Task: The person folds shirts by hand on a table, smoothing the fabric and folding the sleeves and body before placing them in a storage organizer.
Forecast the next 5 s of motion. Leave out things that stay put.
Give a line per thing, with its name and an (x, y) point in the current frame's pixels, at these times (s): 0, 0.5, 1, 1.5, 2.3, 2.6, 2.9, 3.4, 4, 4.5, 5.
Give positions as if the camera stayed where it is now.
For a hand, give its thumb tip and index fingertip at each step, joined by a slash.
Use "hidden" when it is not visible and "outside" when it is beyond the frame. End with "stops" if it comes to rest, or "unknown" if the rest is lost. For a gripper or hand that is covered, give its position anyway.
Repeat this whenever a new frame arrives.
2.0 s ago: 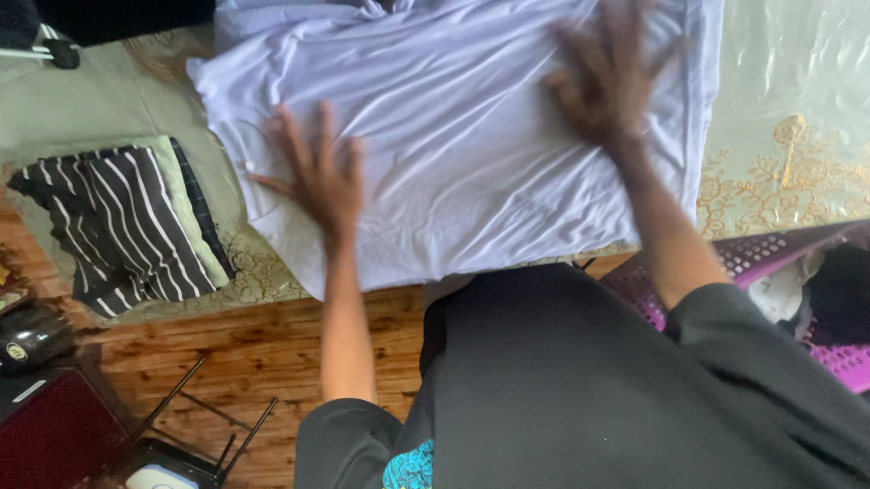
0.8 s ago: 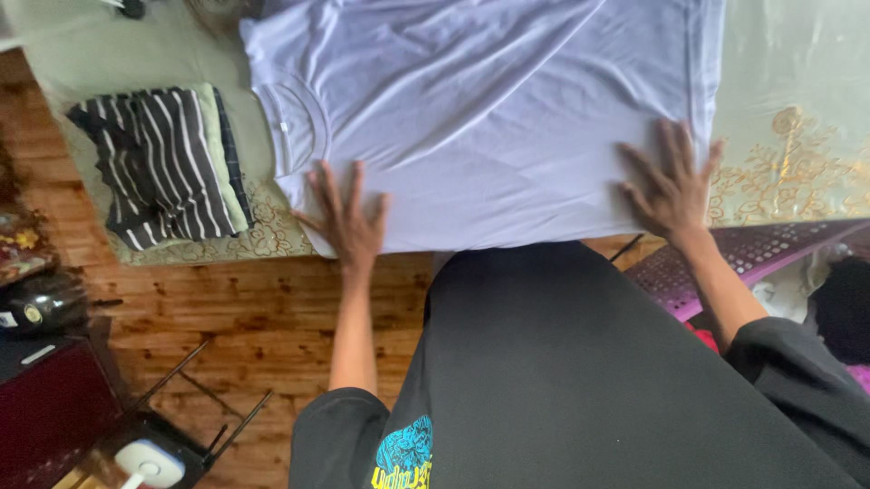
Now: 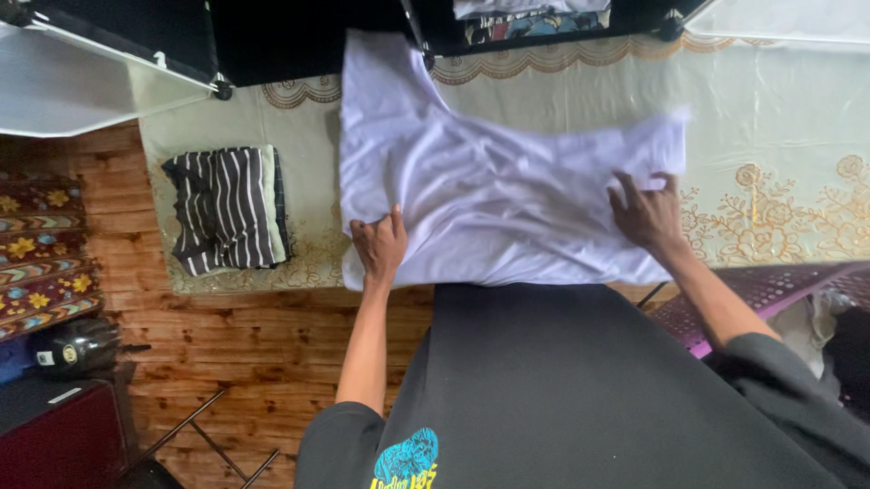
lavender T-shirt: (503, 197) (506, 231) (512, 250) (390, 141) (513, 185) (519, 202) (525, 227) (440, 79) (503, 209) (465, 109) (510, 152)
left hand: (400, 205)/(393, 204) (397, 199)/(375, 168) (421, 211)/(403, 152) (364, 187)/(332, 160) (406, 168)/(362, 147) (364, 224)/(364, 221) (362, 225)/(371, 225) (319, 187)/(307, 167) (357, 212)/(377, 206) (272, 147)/(306, 106) (394, 217)/(375, 214)
right hand: (614, 189)/(612, 175) (605, 221)/(604, 199) (618, 222)/(597, 204) unknown

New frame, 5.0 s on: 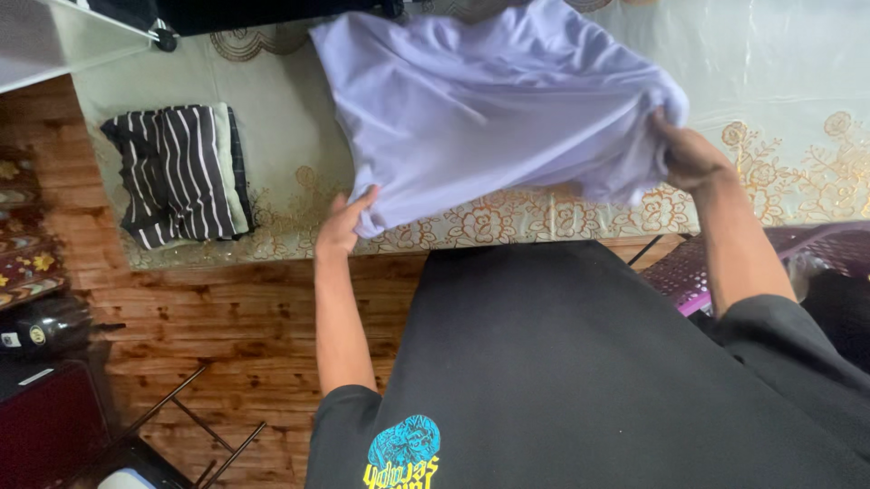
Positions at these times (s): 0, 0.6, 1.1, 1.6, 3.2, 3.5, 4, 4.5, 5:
lavender T-shirt: (496, 115) (501, 169) (505, 169) (498, 135) (479, 184) (490, 161) (488, 167) (501, 167) (490, 173)
left hand: (374, 186)/(355, 184) (378, 265)/(371, 241) (352, 130)/(321, 118) (320, 121)/(334, 99) (366, 98)/(367, 95) (350, 85)/(342, 78) (403, 173)/(374, 144) (412, 157)/(394, 126) (473, 146)/(467, 114)
right hand: (638, 121)/(626, 114) (641, 205)/(642, 192) (624, 84)/(664, 58) (663, 37)/outside (617, 143)/(614, 133) unknown

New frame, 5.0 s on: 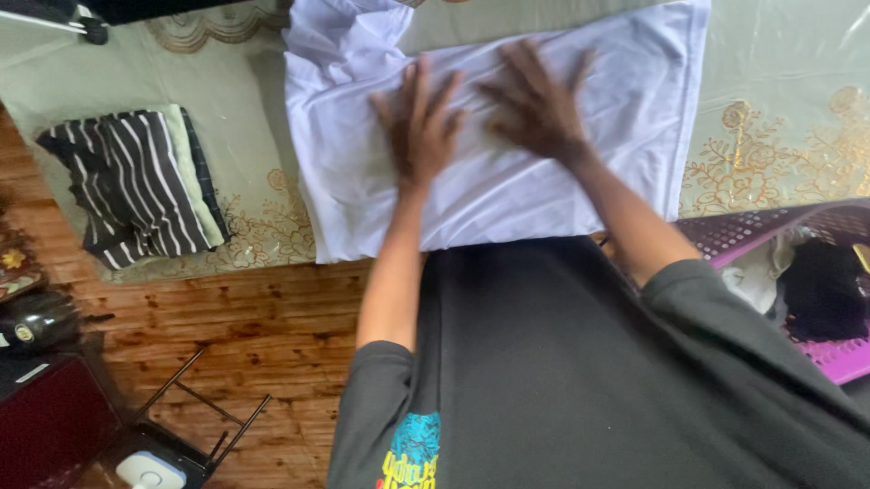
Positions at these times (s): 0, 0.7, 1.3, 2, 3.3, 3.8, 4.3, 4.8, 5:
lavender T-shirt: (483, 143) (478, 140) (453, 124) (453, 112) (437, 109) (451, 115) (464, 115) (455, 115) (455, 117)
left hand: (463, 114)/(454, 74) (404, 156)/(387, 119) (363, 129)/(329, 92) (395, 115)/(376, 79) (417, 138)/(394, 103) (423, 167)/(404, 132) (339, 187)/(308, 157) (295, 171)/(247, 172) (283, 169)/(270, 177)
right hand: (504, 124)/(499, 87) (530, 150)/(526, 106) (526, 99)/(536, 52) (504, 100)/(501, 57) (458, 141)/(460, 89) (460, 175)/(467, 120) (569, 171)/(596, 108) (625, 145)/(657, 111) (633, 144)/(670, 126)

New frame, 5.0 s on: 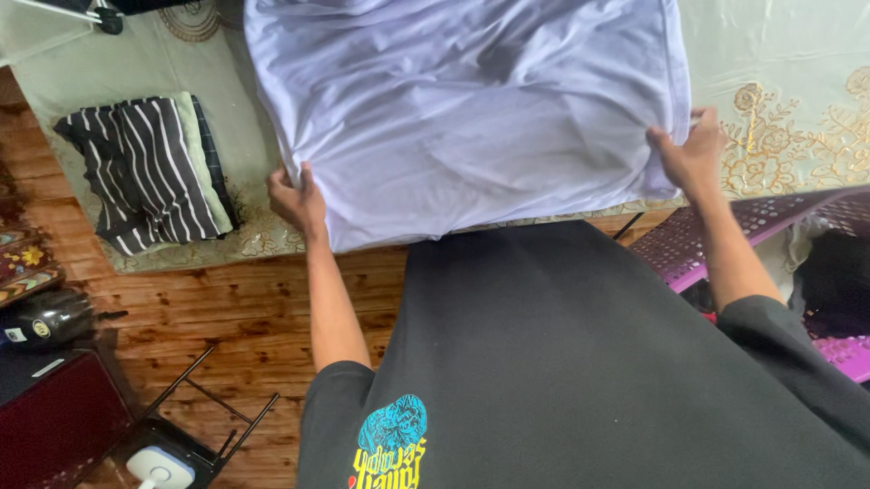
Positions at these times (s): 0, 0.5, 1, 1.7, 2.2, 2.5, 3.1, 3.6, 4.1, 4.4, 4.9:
lavender T-shirt: (473, 106) (480, 110) (466, 96) (459, 71) (451, 79) (444, 67) (454, 94) stops
left hand: (305, 161)/(292, 169) (339, 224)/(325, 219) (281, 173)/(275, 174) (353, 75)/(308, 29) (341, 43)/outside (343, 115)/(298, 93) (354, 185)/(322, 159) (351, 185)/(321, 162) (349, 183)/(320, 161) (351, 181)/(318, 158) (328, 209)/(298, 226)
right hand: (654, 130)/(691, 110) (670, 152)/(669, 150) (643, 163)/(644, 162) (543, 60)/outside unknown

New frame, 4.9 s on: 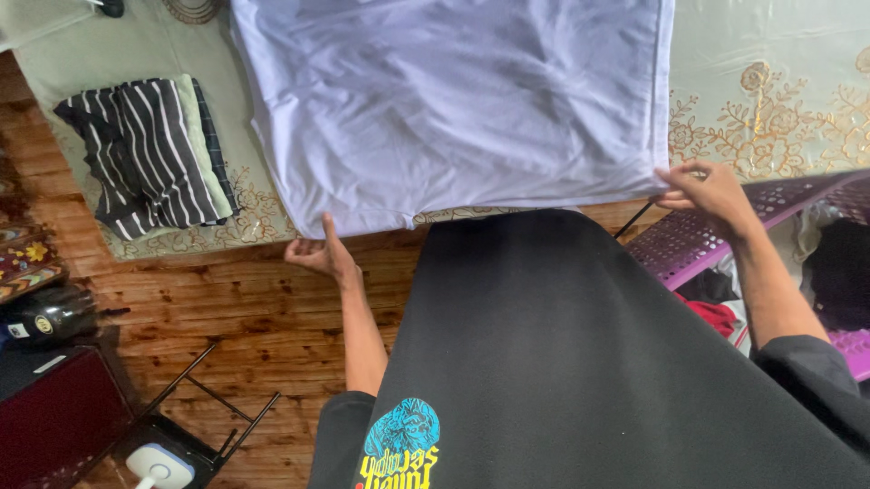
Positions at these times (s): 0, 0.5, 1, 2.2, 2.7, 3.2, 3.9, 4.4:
lavender T-shirt: (459, 95) (464, 95) (474, 91) (458, 41) (455, 38) (469, 46) (469, 76) (477, 72)
left hand: (327, 215)/(296, 231) (371, 263)/(364, 264) (317, 271)/(325, 277) (329, 83)/(325, 95) (309, 114)/(288, 113) (292, 176)/(290, 181) (314, 93)/(303, 54) (312, 93)/(308, 81)
right hand: (667, 170)/(666, 174) (673, 183)/(678, 172) (697, 195)/(679, 163) (632, 45)/(671, 4) (656, 61)/(666, 62) (683, 82)/(689, 80) (633, 83)/(638, 51) (663, 68)/(663, 61)

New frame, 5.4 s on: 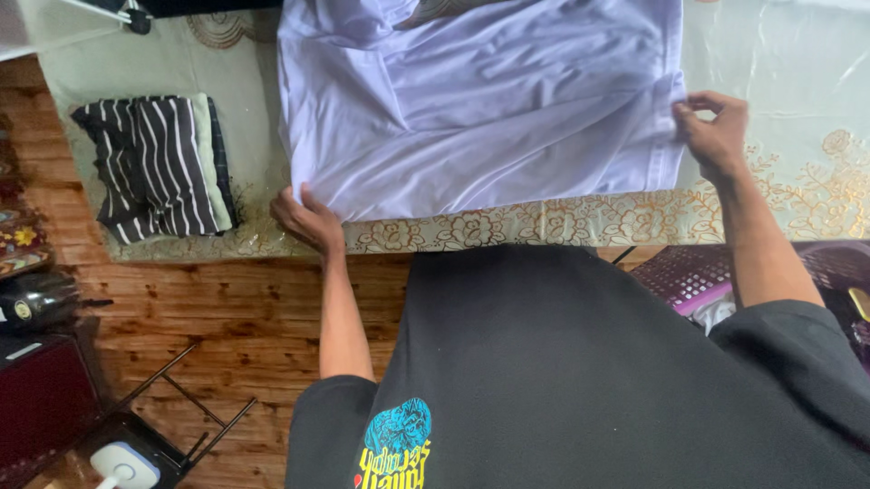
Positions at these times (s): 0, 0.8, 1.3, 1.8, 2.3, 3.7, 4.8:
lavender T-shirt: (483, 111) (474, 110) (467, 117) (474, 117) (474, 111) (463, 94) (490, 96)
left hand: (303, 187)/(295, 190) (285, 201)/(294, 209) (268, 201)/(277, 208) (292, 166)/(272, 168) (286, 139)/(280, 144) (315, 160)/(290, 129) (325, 94)/(306, 68)
right hand: (673, 108)/(676, 103) (632, 170)/(653, 169) (675, 182)/(676, 177) (669, 134)/(678, 133) (680, 104)/(692, 106) (372, 168)/(352, 122) (519, 71)/(522, 51)

